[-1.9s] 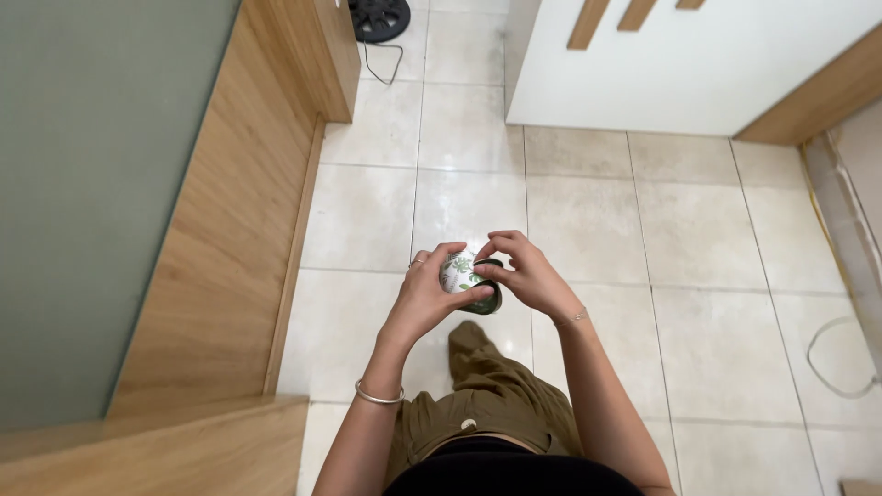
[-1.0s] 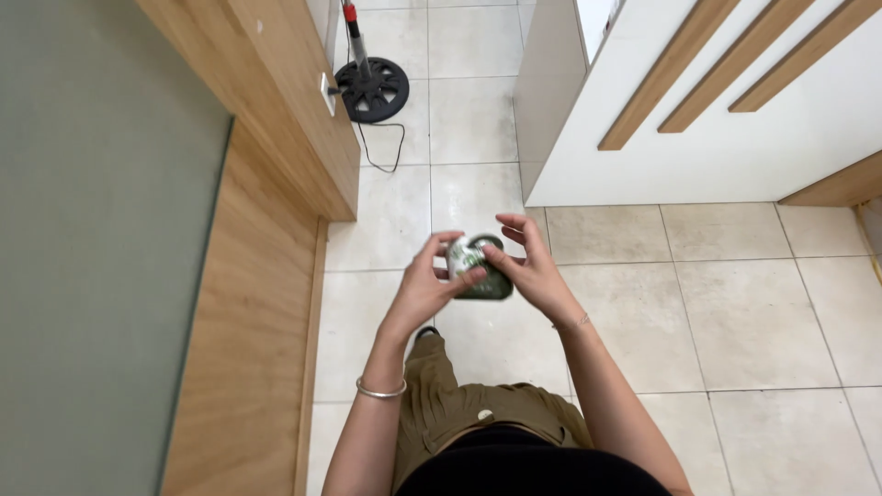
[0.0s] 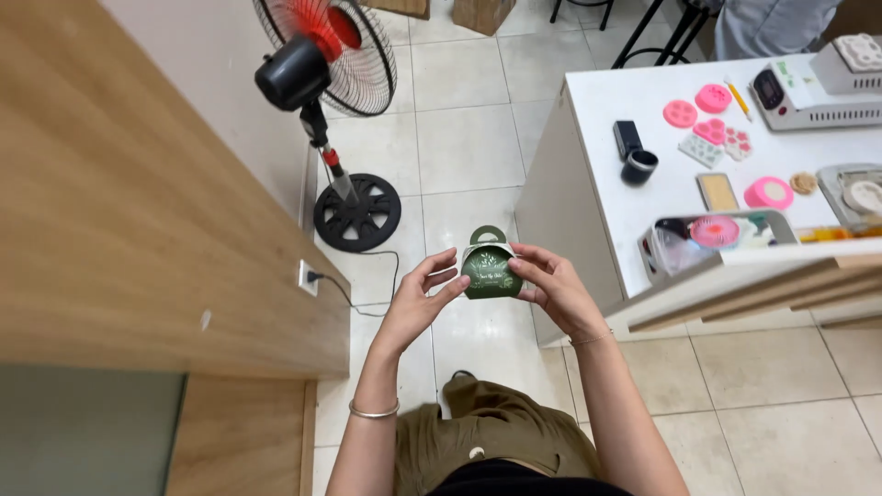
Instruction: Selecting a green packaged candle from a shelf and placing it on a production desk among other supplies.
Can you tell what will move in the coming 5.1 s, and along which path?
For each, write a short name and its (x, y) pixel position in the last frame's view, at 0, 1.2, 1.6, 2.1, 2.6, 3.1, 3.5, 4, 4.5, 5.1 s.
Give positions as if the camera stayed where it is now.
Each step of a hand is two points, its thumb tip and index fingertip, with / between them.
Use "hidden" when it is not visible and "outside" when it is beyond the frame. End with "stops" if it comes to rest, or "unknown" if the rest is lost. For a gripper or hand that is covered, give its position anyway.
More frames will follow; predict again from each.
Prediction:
green and white candle gift box: (491, 267) outside outside outside outside outside outside outside outside outside
left hand: (467, 281)/(455, 250) outside outside outside outside outside outside outside outside outside
right hand: (515, 259)/(508, 244) outside outside outside outside outside outside outside outside outside

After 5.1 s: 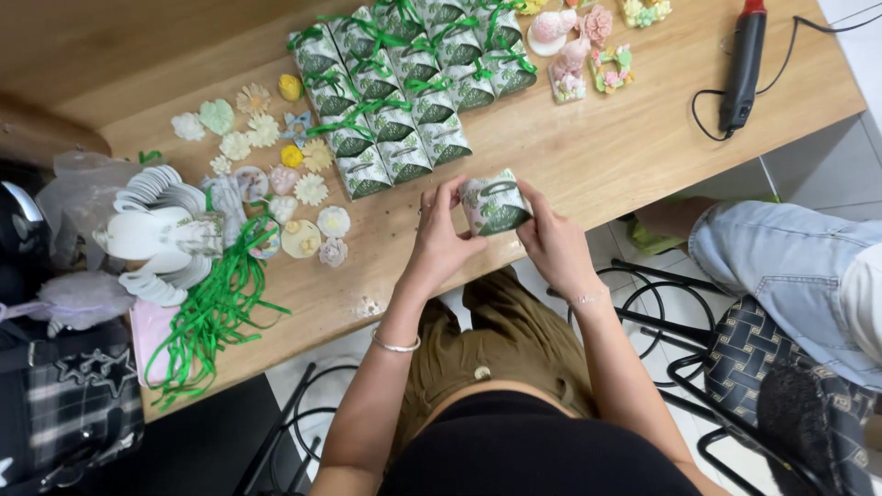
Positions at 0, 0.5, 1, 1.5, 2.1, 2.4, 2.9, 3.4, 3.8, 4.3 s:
green and white candle gift box: (495, 204) (504, 151) (485, 137) stops
left hand: (482, 239)/(462, 177) (509, 188)/(473, 134) (507, 188)/(496, 169) (503, 188)/(486, 164) (482, 189)/(480, 177) (480, 188)/(466, 169) (493, 209)/(482, 196) (436, 255)/(425, 246) (415, 393)/(398, 383) outside/(424, 489)
right hand: (526, 227)/(521, 182) (529, 164)/(524, 133) (508, 150)/(511, 123) (509, 152)/(509, 118) (513, 168)/(515, 127) (497, 183)/(494, 160) (508, 203)/(493, 189) (458, 213)/(439, 210) (420, 338)/(402, 346) (421, 453)/(405, 466)

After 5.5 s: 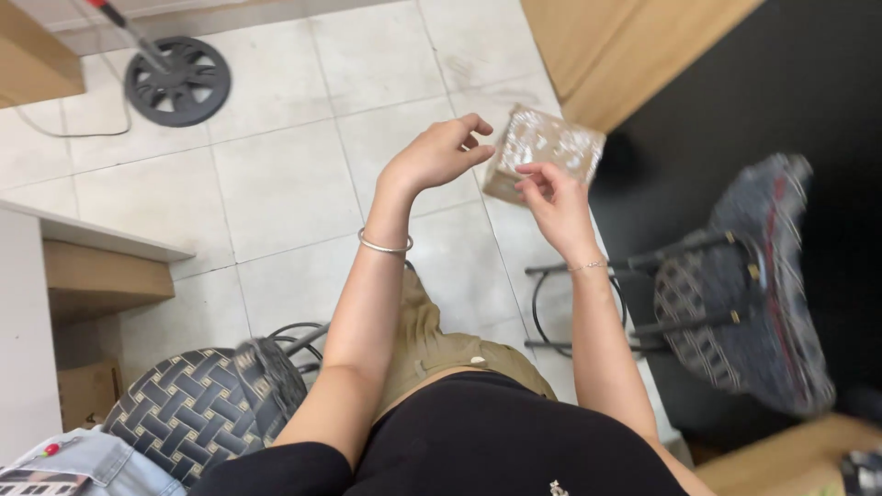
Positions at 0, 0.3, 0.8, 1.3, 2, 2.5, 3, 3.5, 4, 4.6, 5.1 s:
left hand: (491, 148)/(485, 131) (407, 82)/(402, 70) (259, 45)/(257, 41) (123, 7)/(122, 12) outside outside outside outside outside outside outside
right hand: (528, 181)/(520, 171) (449, 73)/(442, 65) (286, 1)/(277, 2) outside outside outside outside outside outside outside outside

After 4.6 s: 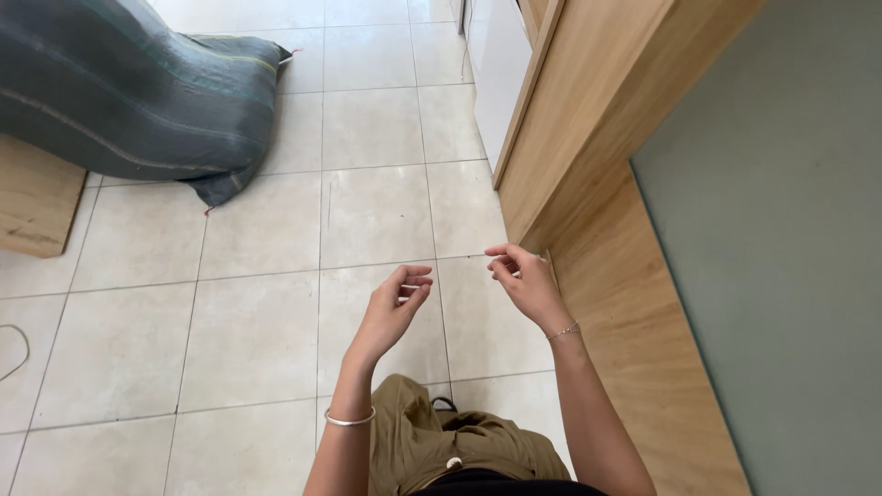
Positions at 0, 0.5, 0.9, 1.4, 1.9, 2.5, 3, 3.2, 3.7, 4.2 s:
left hand: (426, 287)/(430, 270) (398, 106)/(402, 99) (391, 15)/(395, 13) outside outside outside outside outside outside outside
right hand: (495, 263)/(489, 253) (467, 110)/(463, 107) (447, 33)/(445, 32) outside outside outside outside outside outside outside

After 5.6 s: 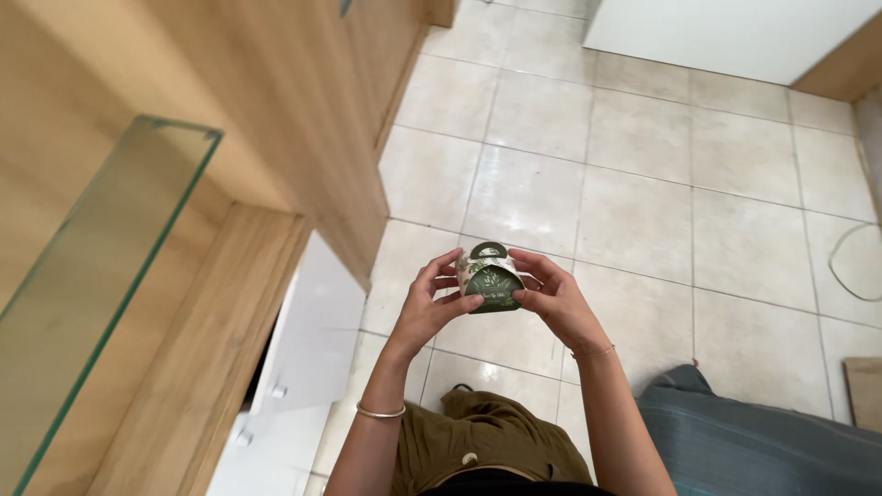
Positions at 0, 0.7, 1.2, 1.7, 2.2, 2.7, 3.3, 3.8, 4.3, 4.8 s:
green and white candle gift box: (489, 280) (567, 106) outside outside outside outside outside outside outside outside
left hand: (482, 301)/(462, 251) (555, 111)/(555, 82) outside outside outside outside outside outside outside outside
right hand: (513, 292)/(508, 253) (586, 115)/(593, 95) outside outside outside outside outside outside outside outside

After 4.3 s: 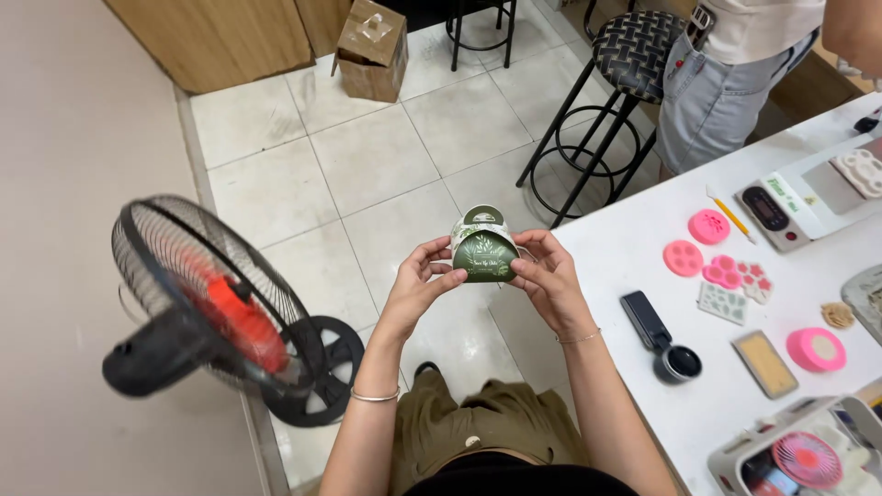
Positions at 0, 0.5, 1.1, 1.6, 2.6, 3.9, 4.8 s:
green and white candle gift box: (484, 249) (465, 111) outside outside outside outside outside
left hand: (465, 275)/(452, 240) (448, 131)/(442, 117) outside outside outside outside outside
right hand: (516, 262)/(517, 241) (489, 110)/(493, 100) outside outside outside outside outside

